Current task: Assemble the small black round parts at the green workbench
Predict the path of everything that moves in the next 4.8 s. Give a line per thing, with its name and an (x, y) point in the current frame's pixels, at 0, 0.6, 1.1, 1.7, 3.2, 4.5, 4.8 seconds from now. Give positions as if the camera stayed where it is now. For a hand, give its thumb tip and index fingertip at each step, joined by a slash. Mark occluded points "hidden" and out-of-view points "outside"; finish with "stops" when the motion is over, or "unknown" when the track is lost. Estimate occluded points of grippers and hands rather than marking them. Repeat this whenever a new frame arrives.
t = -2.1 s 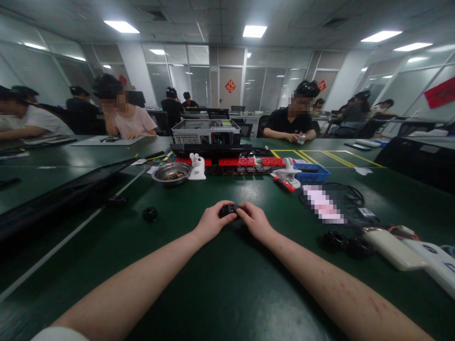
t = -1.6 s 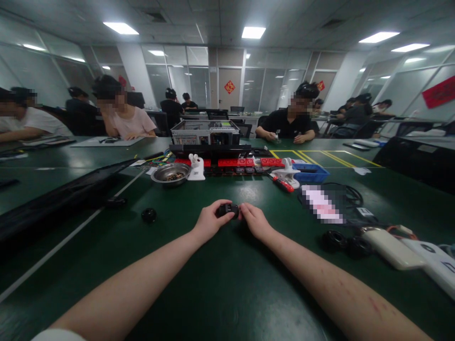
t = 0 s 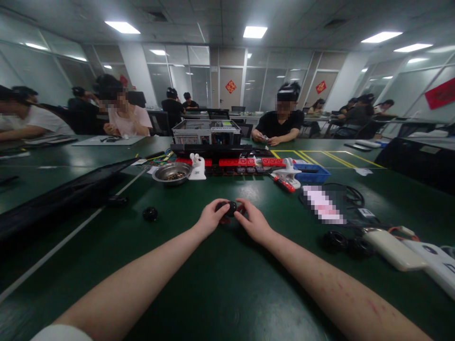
left hand: (229, 205)/(229, 203) (232, 208)/(233, 205) (232, 211)/(232, 204) (232, 208)/(232, 204) (231, 207)/(231, 204) (234, 214)/(233, 204) (230, 205)/(231, 206)
right hand: (236, 213)/(235, 203) (235, 214)/(235, 209) (238, 206)/(239, 219) (237, 210)/(235, 206) (235, 215)/(235, 208) (238, 207)/(239, 221) (234, 217)/(234, 210)

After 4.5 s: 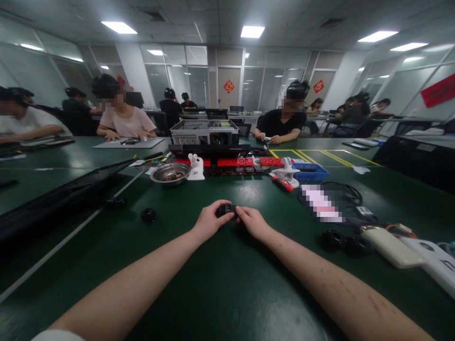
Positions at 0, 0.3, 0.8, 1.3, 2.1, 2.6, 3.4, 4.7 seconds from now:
left hand: (232, 214)/(231, 204) (229, 205)/(230, 206) (232, 213)/(231, 205) (228, 206)/(229, 204) (229, 207)/(229, 205) (230, 209)/(230, 203) (232, 213)/(230, 204) (228, 207)/(227, 205)
right hand: (237, 207)/(238, 221) (232, 217)/(232, 210) (237, 206)/(240, 221) (234, 216)/(232, 202) (233, 217)/(232, 205) (235, 212)/(234, 214) (236, 209)/(236, 218) (234, 213)/(232, 205)

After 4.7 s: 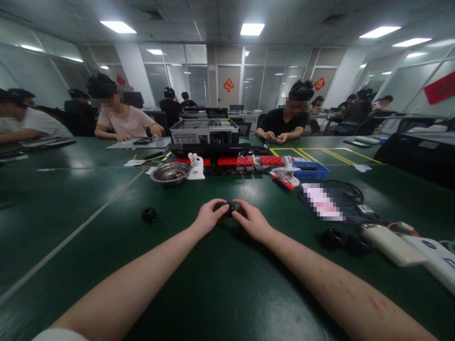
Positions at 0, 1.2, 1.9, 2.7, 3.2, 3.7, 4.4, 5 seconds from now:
left hand: (229, 206)/(228, 203) (232, 212)/(231, 204) (233, 214)/(232, 205) (232, 211)/(230, 204) (229, 205)/(229, 203) (230, 209)/(230, 203) stops
right hand: (234, 212)/(232, 203) (234, 211)/(236, 218) (236, 209)/(238, 219) (236, 208)/(236, 216) (232, 219)/(232, 204) (234, 212)/(233, 211) (234, 210)/(237, 220) (236, 209)/(235, 208)

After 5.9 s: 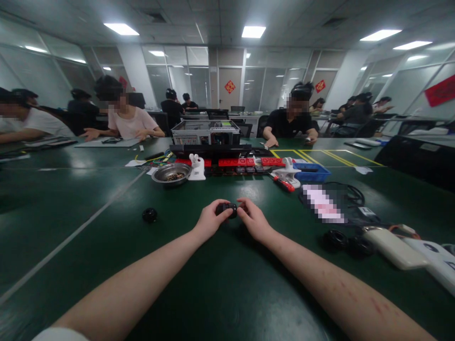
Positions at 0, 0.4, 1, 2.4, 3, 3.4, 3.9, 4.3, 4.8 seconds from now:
right hand: (237, 209)/(236, 204) (234, 215)/(235, 207) (242, 202)/(238, 206) (234, 219)/(233, 205) (235, 211)/(236, 215) (235, 213)/(235, 206) (234, 217)/(233, 207) (239, 208)/(236, 209) (234, 217)/(234, 208)

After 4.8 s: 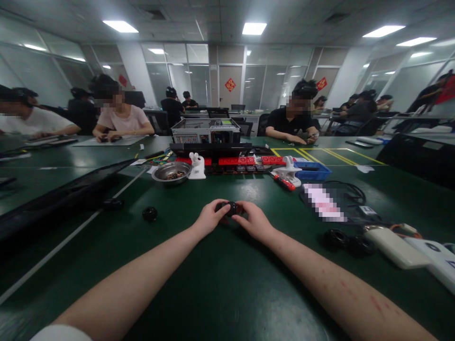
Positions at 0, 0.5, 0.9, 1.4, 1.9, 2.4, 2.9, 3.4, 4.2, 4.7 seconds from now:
left hand: (230, 206)/(229, 203) (233, 213)/(230, 202) (230, 207)/(230, 201) (233, 215)/(232, 204) (231, 209)/(230, 203) (231, 207)/(231, 204) (233, 214)/(231, 204) (230, 205)/(230, 204) (231, 204)/(232, 206) (234, 213)/(231, 202)
right hand: (234, 216)/(234, 207) (236, 207)/(236, 217) (234, 217)/(232, 204) (237, 206)/(239, 220) (238, 207)/(235, 207) (233, 215)/(235, 208) (237, 206)/(237, 216) (234, 216)/(233, 202) (233, 219)/(234, 204) (237, 206)/(237, 215)

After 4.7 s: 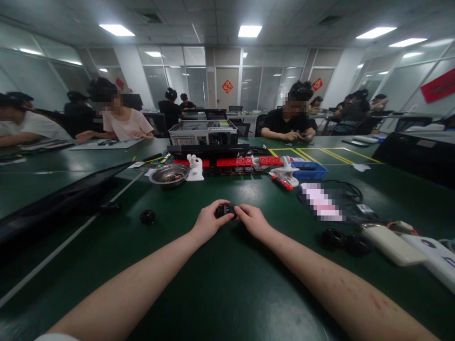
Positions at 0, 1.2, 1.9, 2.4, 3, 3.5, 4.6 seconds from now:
left hand: (232, 214)/(229, 204) (227, 206)/(226, 204) (228, 206)/(228, 204) (232, 215)/(230, 204) (233, 215)/(231, 205) (228, 205)/(229, 205) (235, 226)/(233, 208)
right hand: (235, 207)/(236, 216) (233, 219)/(232, 204) (232, 218)/(231, 204) (234, 208)/(233, 215) (237, 206)/(234, 210) (232, 218)/(229, 204) (231, 215)/(228, 207)

